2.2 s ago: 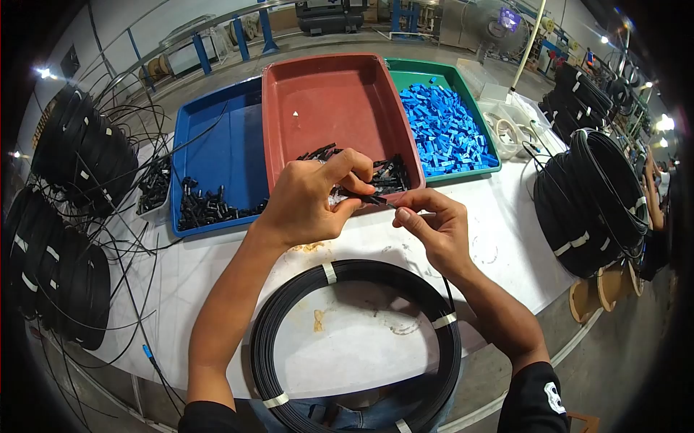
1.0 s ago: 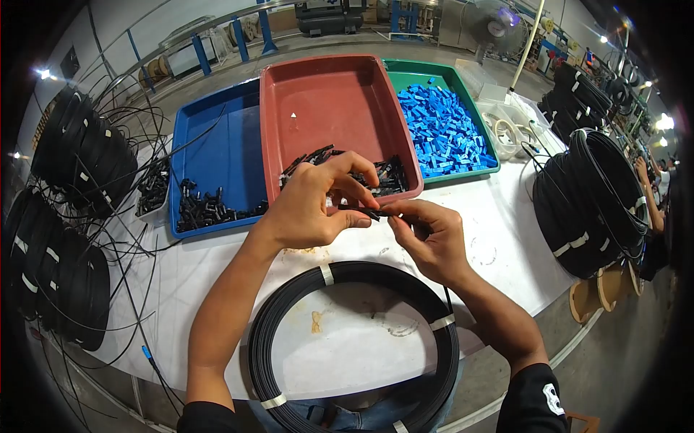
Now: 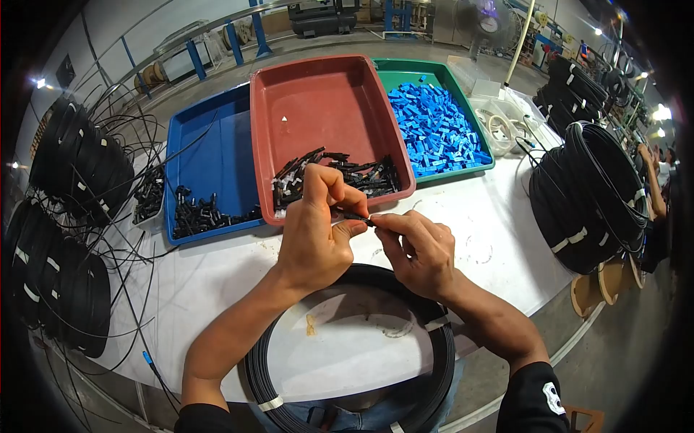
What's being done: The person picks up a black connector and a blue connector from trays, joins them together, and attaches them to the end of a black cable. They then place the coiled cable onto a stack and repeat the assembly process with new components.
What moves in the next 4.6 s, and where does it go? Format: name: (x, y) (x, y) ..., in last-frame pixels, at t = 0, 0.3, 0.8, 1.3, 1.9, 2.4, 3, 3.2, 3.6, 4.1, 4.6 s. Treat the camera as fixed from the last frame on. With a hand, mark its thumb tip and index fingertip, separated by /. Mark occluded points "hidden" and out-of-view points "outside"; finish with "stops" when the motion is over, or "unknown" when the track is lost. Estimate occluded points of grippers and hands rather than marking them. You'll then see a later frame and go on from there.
small black connector: (347, 213) (331, 206) (324, 201) (340, 214) (346, 230) (364, 233) (362, 220) (356, 224) (357, 224) (358, 225) (355, 240)
left hand: (359, 219)/(338, 192) (331, 212)/(313, 190) (325, 205)/(307, 184) (340, 214)/(321, 195) (347, 232)/(327, 200) (364, 228)/(353, 212) (363, 221)/(344, 177) (359, 228)/(350, 185) (355, 231)/(357, 194) (350, 228)/(357, 207) (337, 250)/(332, 243)
right hand: (380, 231)/(378, 216) (390, 247)/(373, 218) (377, 238)/(397, 229) (378, 229)/(382, 222) (386, 247)/(374, 234) (386, 242)/(388, 233) (387, 230)/(390, 227) (384, 232)/(389, 227) (386, 229)/(391, 227) (396, 230)/(390, 229) (388, 245)/(379, 238)

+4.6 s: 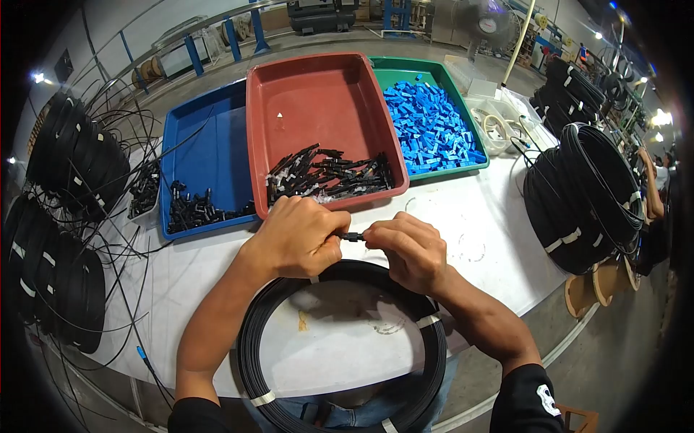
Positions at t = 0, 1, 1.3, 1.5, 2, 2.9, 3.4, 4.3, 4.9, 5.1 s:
small black connector: (347, 236) (351, 236) (356, 238) (359, 245) (363, 248) (357, 241) (369, 254) (369, 252) (370, 251) (373, 255)
left hand: (329, 246)/(324, 239) (335, 252)/(325, 248) (342, 252)/(333, 249) (348, 261)/(340, 263) (354, 261)/(335, 256) (348, 256)/(331, 261) (364, 275)/(352, 268) (363, 277)/(355, 267) (360, 271)/(350, 270) (357, 271)/(339, 262)
right hand: (380, 241)/(371, 234) (372, 238)/(372, 227) (378, 234)/(377, 227) (379, 235)/(376, 231) (373, 247)/(372, 237) (378, 234)/(374, 227) (389, 247)/(385, 239) (395, 245)/(383, 243) (393, 242)/(385, 241) (389, 253)/(379, 243)

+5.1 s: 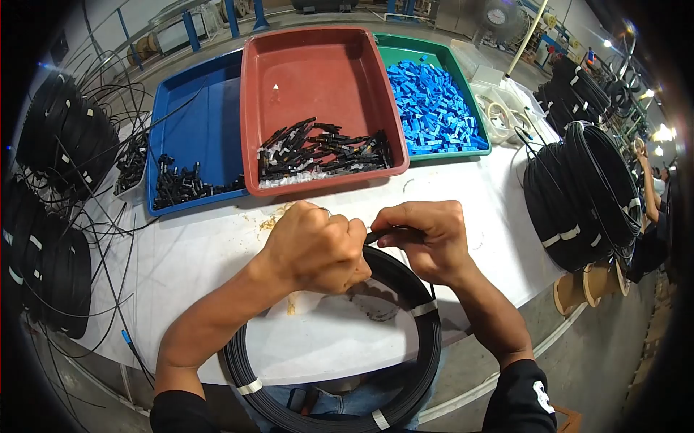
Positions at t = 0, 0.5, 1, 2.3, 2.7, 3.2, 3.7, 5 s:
small black connector: (371, 237) (369, 232) (363, 224) (424, 135) (410, 146) (402, 163) (402, 166) (373, 186)
left hand: (353, 253)/(334, 243) (361, 249)/(335, 257) (355, 236)/(328, 245) (302, 168)/(304, 169) (342, 146)/(350, 136) (337, 153)/(338, 148) (344, 148)/(341, 143) (358, 187)/(359, 160)
right hand: (388, 235)/(379, 224) (391, 224)/(388, 219) (377, 222)/(382, 211) (430, 155)/(427, 135) (424, 161)/(415, 144) (413, 171)/(403, 158) (413, 172)/(402, 158) (408, 201)/(384, 185)

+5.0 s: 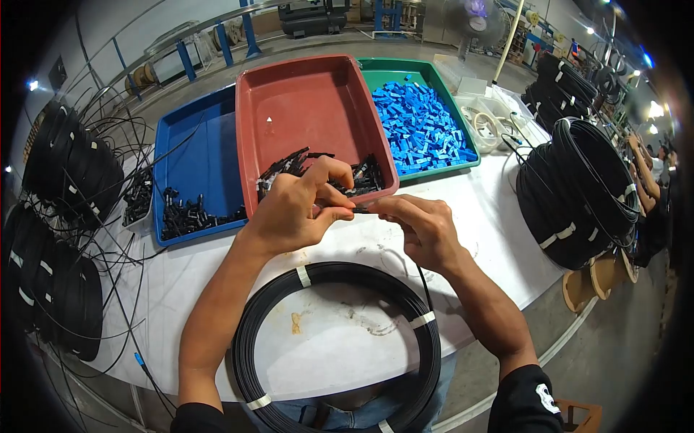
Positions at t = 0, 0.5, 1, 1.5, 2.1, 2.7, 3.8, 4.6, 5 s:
coiled black cable with white tape bands: (336, 350) (333, 345) (336, 347) (342, 337) (337, 343) (347, 341) (344, 349) stops
small black connector: (361, 210) (365, 210) (330, 236) (325, 245) (329, 235) (319, 227) (306, 238) (304, 233) (314, 232)
small blue connector: hidden hidden hidden hidden (357, 115) (271, 230) (279, 242) (276, 238) (282, 231)
left hand: (348, 212)/(345, 188) (380, 206)/(386, 146) (396, 118)/(403, 117) (403, 127)/(414, 124) (361, 128)/(358, 109) (277, 231)/(265, 228) (272, 253)/(278, 235) (271, 242)/(277, 233) (286, 233)/(278, 227)
right hand: (396, 220)/(371, 208) (375, 213)/(360, 198) (363, 247)/(345, 230) (357, 247)/(342, 233) (349, 239)/(342, 226) (344, 232)/(329, 217) (345, 246)/(306, 233) (342, 242)/(306, 226) (342, 236)/(331, 225)

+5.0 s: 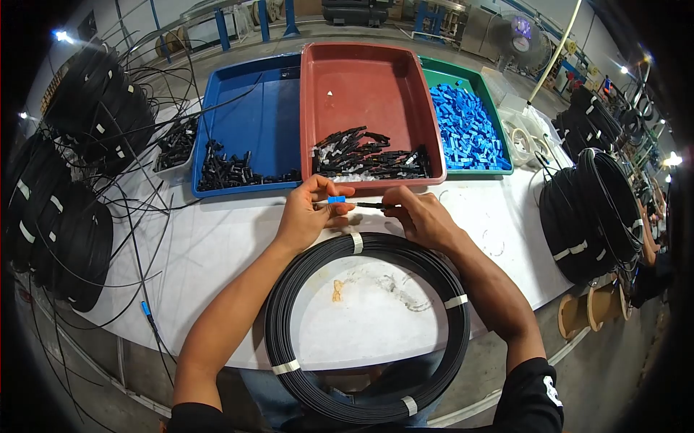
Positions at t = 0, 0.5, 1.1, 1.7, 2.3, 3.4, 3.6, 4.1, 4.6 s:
coiled black cable with white tape bands: (368, 328) (367, 328) (367, 326) (367, 327) (367, 328) (370, 323) (370, 321) (365, 314) (416, 329)
small blue connector: (336, 199) (344, 207) (344, 206) (352, 215) (360, 220) (355, 219) (355, 219) (333, 232) (453, 198)
left hand: (342, 201)/(335, 194) (351, 212)/(340, 200) (348, 209)/(340, 204) (354, 224)/(354, 209) (353, 218)/(353, 214) (237, 404)/(197, 388) (287, 375)/(233, 345) (306, 357)/(271, 320) (344, 375)/(330, 310)
right hand: (394, 213)/(387, 200) (391, 213)/(388, 205) (388, 212)/(383, 206) (389, 212)/(386, 210) (397, 224)/(394, 218) (475, 312)/(514, 277) (422, 323)/(464, 261) (419, 283)/(425, 236) (508, 294)/(524, 241)

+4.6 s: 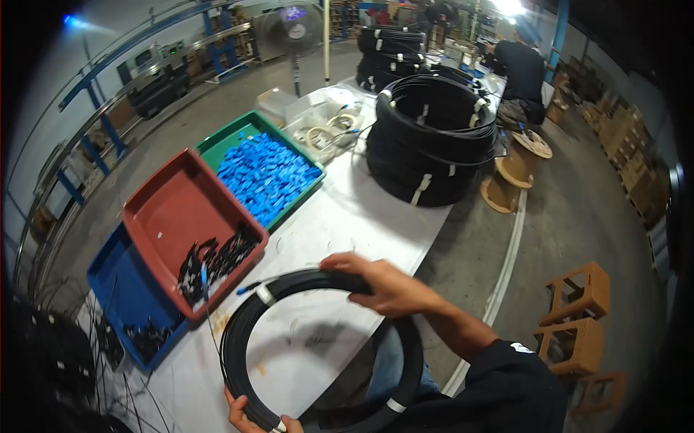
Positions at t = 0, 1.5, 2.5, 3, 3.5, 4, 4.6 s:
coiled black cable with white tape bands: hidden hidden hidden hidden hidden (276, 369) (290, 404)
left hand: (284, 419)/(240, 394) (207, 117)/(209, 122) unknown
right hand: (352, 299)/(327, 261) (348, 188)/(347, 183) unknown

